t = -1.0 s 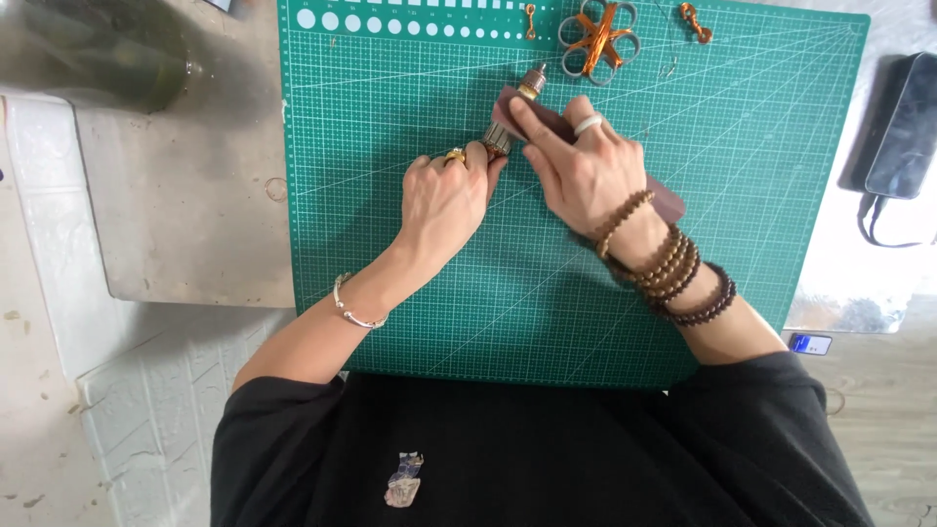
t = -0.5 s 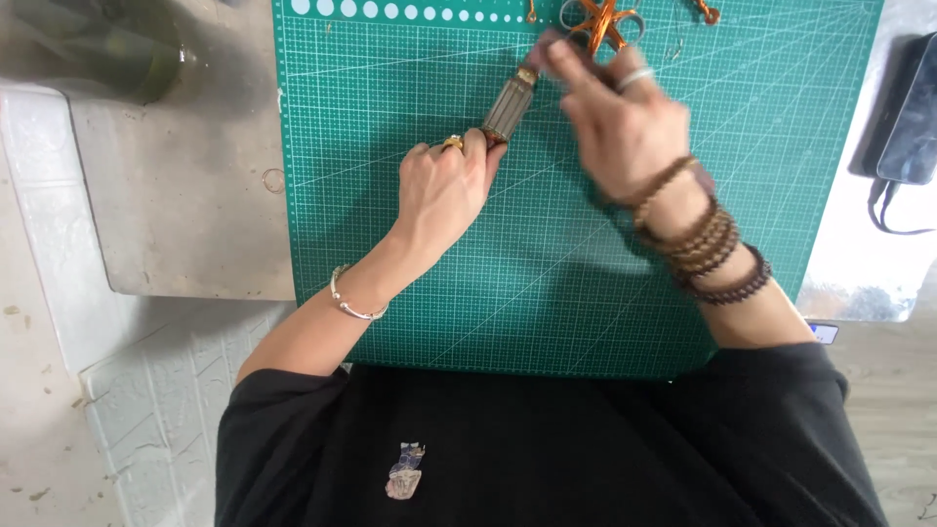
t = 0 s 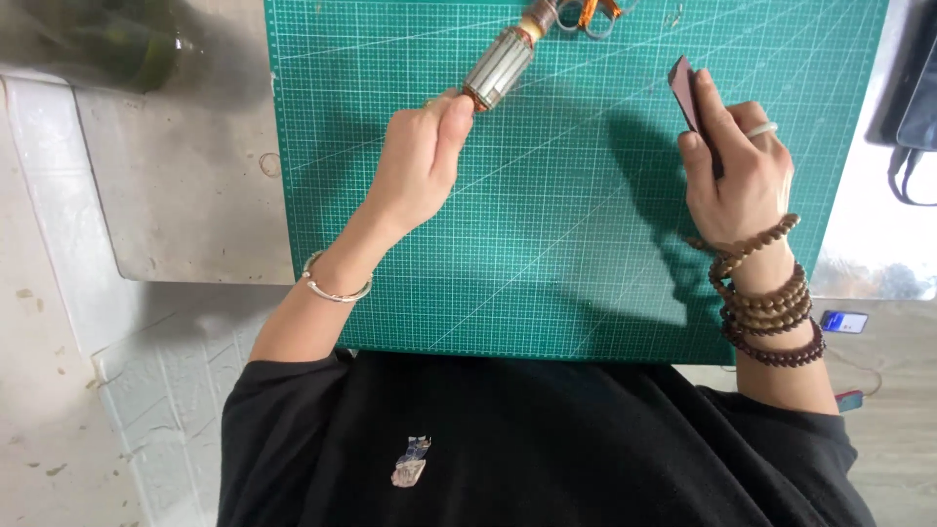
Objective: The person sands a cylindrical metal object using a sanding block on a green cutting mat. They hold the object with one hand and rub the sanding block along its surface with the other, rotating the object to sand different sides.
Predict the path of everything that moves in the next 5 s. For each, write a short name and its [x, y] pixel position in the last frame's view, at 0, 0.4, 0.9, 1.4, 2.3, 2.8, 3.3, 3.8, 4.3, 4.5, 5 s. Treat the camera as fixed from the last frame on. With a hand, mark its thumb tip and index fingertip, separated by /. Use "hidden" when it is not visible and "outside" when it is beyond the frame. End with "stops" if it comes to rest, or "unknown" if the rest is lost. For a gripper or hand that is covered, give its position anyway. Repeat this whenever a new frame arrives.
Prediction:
cylindrical metal motor rotor: [498, 67] [525, 124] [521, 97] [526, 84] [589, 85] [586, 83] [571, 108] [581, 99] [586, 98] [581, 104] [575, 108]
long reddish-brown sanding block: [717, 158] [722, 175] [718, 174] [722, 171] [623, 160] [612, 159] [644, 133] [630, 149] [635, 151] [643, 139] [641, 141]
left hand: [466, 106]/[484, 127] [506, 151]/[478, 143] [500, 122]/[471, 117] [492, 119]/[493, 142] [545, 139]/[560, 158] [538, 135]/[542, 161] [542, 136]/[542, 169] [541, 138]/[540, 167] [539, 139]/[547, 165] [541, 138]/[541, 173] [535, 139]/[538, 178]
right hand: [691, 134]/[705, 77] [670, 146]/[691, 91] [664, 149]/[688, 93] [675, 145]/[694, 92] [571, 138]/[568, 87] [580, 125]/[554, 84] [601, 112]/[603, 51] [587, 116]/[589, 57] [590, 129]/[576, 68] [602, 116]/[599, 51] [596, 107]/[589, 42]

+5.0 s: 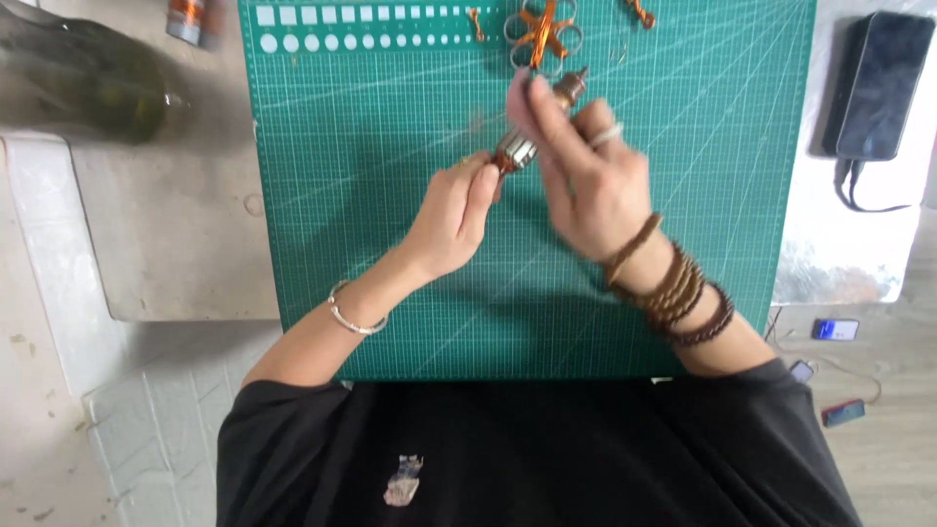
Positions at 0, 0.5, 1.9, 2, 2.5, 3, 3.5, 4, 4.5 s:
cylindrical metal motor rotor: [526, 141] [467, 113] [496, 119] [514, 112] [547, 121] [534, 126] [449, 127] [452, 131] [462, 169]
long reddish-brown sanding block: [583, 167] [648, 172] [673, 163] [673, 155] [614, 196] [597, 183] [659, 180] [663, 178] [666, 203]
left hand: [490, 170]/[500, 205] [436, 151]/[435, 156] [459, 152]/[455, 176] [466, 143]/[468, 181] [523, 158]/[494, 157] [513, 155]/[483, 158] [430, 155]/[406, 164] [435, 158]/[411, 160] [348, 181]/[369, 151]
right hand: [541, 139]/[525, 85] [588, 157]/[602, 79] [627, 138]/[633, 83] [614, 145]/[631, 127] [573, 161]/[575, 196] [561, 143]/[561, 188] [600, 163]/[606, 127] [583, 175]/[612, 116] [770, 170]/[780, 132]

